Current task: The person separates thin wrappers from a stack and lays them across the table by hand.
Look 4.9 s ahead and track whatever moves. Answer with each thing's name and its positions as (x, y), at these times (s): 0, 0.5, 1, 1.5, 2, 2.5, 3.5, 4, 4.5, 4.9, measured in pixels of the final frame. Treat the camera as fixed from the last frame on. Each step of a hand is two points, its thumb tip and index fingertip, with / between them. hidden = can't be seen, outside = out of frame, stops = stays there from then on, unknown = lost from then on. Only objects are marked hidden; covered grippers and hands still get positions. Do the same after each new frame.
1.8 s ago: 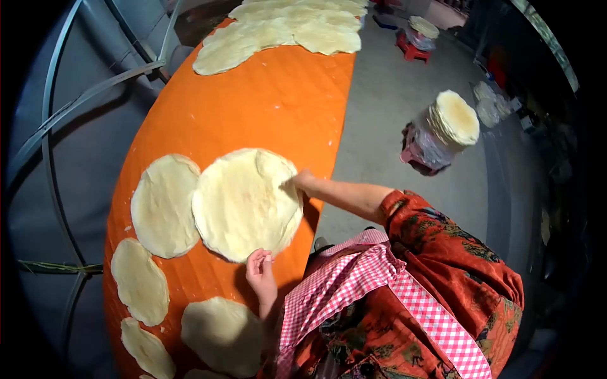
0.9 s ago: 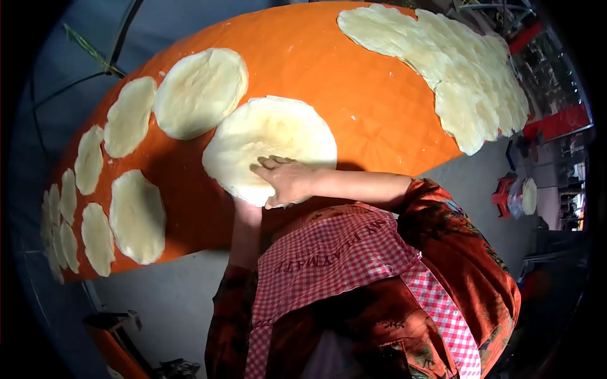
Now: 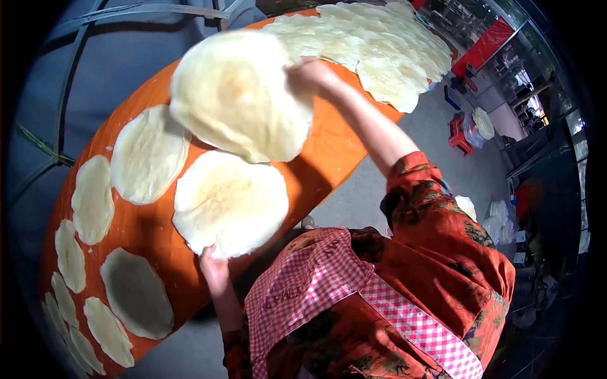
thin round pale wrapper: (242, 95) (321, 107) stops
thin round pale wrapper: (230, 204) (227, 198) (211, 103) (249, 90) (180, 144) (181, 157) (187, 157) (232, 81) (262, 85) (262, 85)
thin round pale wrapper: hidden hidden hidden hidden hidden hidden hidden (187, 172) (190, 155) (189, 65)
left hand: (214, 245)/(213, 235) (209, 237)/(205, 222) (175, 219)/(169, 214) (189, 217)/(184, 216) (152, 173)/(161, 158) (167, 187)/(170, 177) (187, 179)/(174, 173) (183, 205)/(177, 202) (171, 164)/(169, 161) (203, 171)/(203, 175)
right hand: (287, 82)/(291, 85) (281, 207)/(270, 177) (245, 64)/(246, 60) (279, 67)/(277, 65) (173, 169)/(165, 156) (182, 187)/(173, 176) (191, 177)/(177, 165) (269, 56)/(272, 57) (196, 146)/(182, 135) (221, 37)/(222, 36)

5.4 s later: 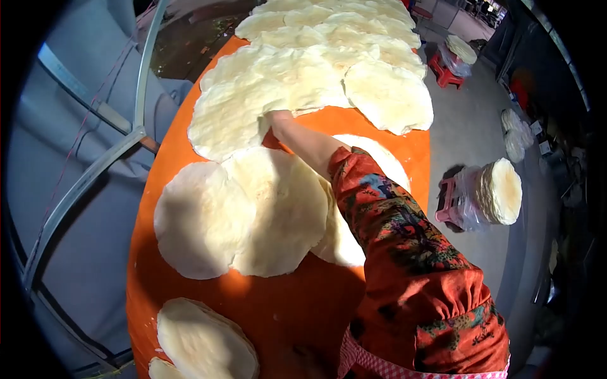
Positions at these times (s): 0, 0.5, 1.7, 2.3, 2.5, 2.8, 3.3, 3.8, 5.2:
thin round pale wrapper: (237, 116) (301, 78) outside outside outside (145, 337) (163, 258) stops
thin round pale wrapper: hidden hidden hidden hidden hidden outside outside outside (158, 304)
left hand: (294, 333)/(291, 336) (297, 341)/(293, 343) outside outside outside outside outside outside outside
right hand: (261, 126)/(262, 124) (318, 60)/(316, 58) outside outside outside (128, 314)/(129, 314) outside/(213, 371) outside (190, 320)/(175, 309)

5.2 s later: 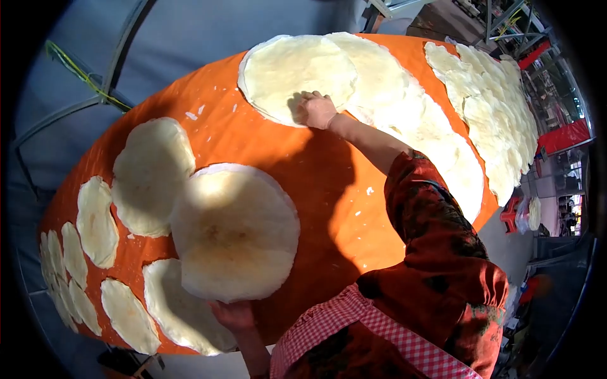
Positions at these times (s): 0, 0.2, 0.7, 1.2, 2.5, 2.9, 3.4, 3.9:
thin round pale wrapper: (249, 81) (247, 81) (285, 78) stops
thin round pale wrapper: (300, 80) (299, 79) (299, 78) (298, 78) (377, 124) (358, 119) stops
thin round pale wrapper: (235, 232) (235, 232) (235, 233) (236, 232) (238, 235) (238, 230) (369, 156) (408, 192)
left hand: (208, 302)/(213, 279) (210, 301)/(215, 278) (210, 300)/(215, 278) (210, 300)/(213, 277) (228, 305)/(231, 280) (232, 288)/(228, 277) (226, 319)/(228, 300) (254, 343)/(256, 331)
right hand: (301, 120)/(299, 100) (288, 116)/(286, 97) (280, 110)/(282, 101) (263, 110)/(270, 99) (399, 179)/(392, 169) (283, 279)/(267, 276) (458, 191)/(457, 193) (374, 276)/(369, 279)

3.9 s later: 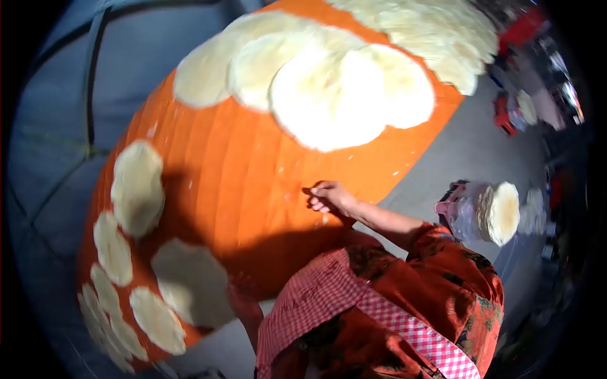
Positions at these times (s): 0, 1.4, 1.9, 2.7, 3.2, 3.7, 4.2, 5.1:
thin round pale wrapper: (190, 282) (188, 285) (192, 284) (208, 271) (361, 141) (289, 265) (289, 265) hidden
thin round pale wrapper: hidden hidden hidden (212, 268) (225, 243) (216, 252) (211, 200) (311, 200)
left hand: (229, 286)/(232, 276) (182, 299)/(192, 280) (193, 297)/(196, 281) (202, 291)/(204, 284) (203, 292)/(203, 286) (194, 286)/(192, 276) (173, 285)/(174, 281) (188, 274)/(183, 272)
right hand: (315, 189)/(313, 195) (225, 314)/(205, 289) (216, 299)/(211, 283) (214, 258)/(212, 253) (400, 160)/(402, 157) (243, 297)/(231, 266) (259, 147)/(264, 142) (308, 157)/(311, 149)

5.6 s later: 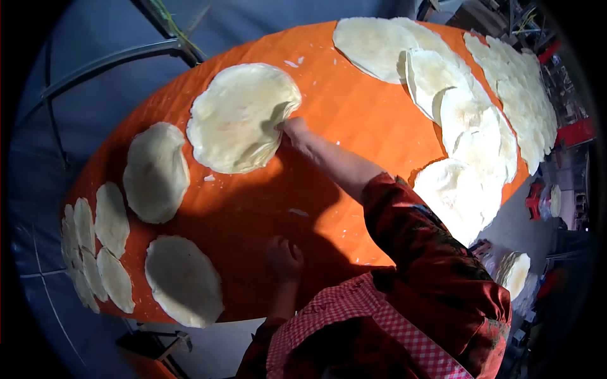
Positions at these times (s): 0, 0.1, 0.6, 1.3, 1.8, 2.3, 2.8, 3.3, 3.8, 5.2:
thin round pale wrapper: (243, 117) (239, 116) (199, 198) (237, 235) (242, 233) (252, 224) (429, 118) (422, 148) stops
thin round pale wrapper: hidden hidden hidden hidden hidden hidden (259, 243) (227, 286) (218, 292) (251, 264)
left hand: (294, 245)/(287, 241) (293, 248)/(287, 244) (181, 264)/(194, 248) (201, 265)/(216, 247) (229, 275)/(234, 257) (249, 277)/(242, 270) (223, 289)/(230, 272) (242, 290)/(229, 274) (236, 293)/(229, 269) (253, 286)/(242, 271)
right hand: (274, 122)/(275, 123) (265, 106)/(265, 103) (200, 280)/(189, 260) (249, 285)/(234, 264) (258, 276)/(248, 262) (255, 240)/(252, 234) (465, 165)/(463, 169) (260, 286)/(251, 273) (263, 287)/(253, 271) (268, 263)/(266, 260)

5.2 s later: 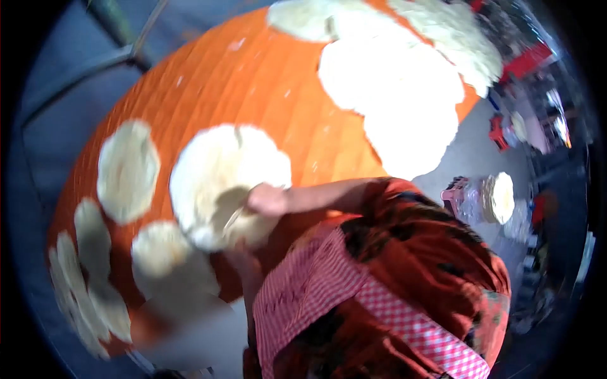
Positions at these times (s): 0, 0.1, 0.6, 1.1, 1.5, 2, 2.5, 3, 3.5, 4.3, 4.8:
thin round pale wrapper: (230, 185) (238, 178) (319, 27) (290, 54) stops
thin round pale wrapper: hidden hidden (233, 189) (219, 186) (215, 192) (216, 189) (220, 190) (201, 113) (244, 166) stops
thin round pale wrapper: hidden hidden hidden hidden hidden hidden hidden (236, 204) (203, 225) (210, 226) (205, 225)
left hand: (241, 237)/(226, 227) (242, 239)/(227, 229) (233, 250)/(229, 239) (235, 237)/(216, 224) (233, 238)/(217, 222) (220, 236)/(213, 221) (229, 232)/(220, 225) (240, 251)/(232, 246) (243, 211)/(267, 207) (246, 239)/(253, 252) (244, 232)/(247, 231)
right hand: (250, 205)/(247, 204) (233, 167)/(235, 166) (352, 40)/(359, 43) (250, 230)/(234, 214) (244, 221)/(237, 211) (246, 232)/(229, 210) (235, 223)/(234, 215) (164, 83)/(157, 81) (264, 200)/(254, 194) (266, 210)/(252, 202) (253, 225)/(233, 219)

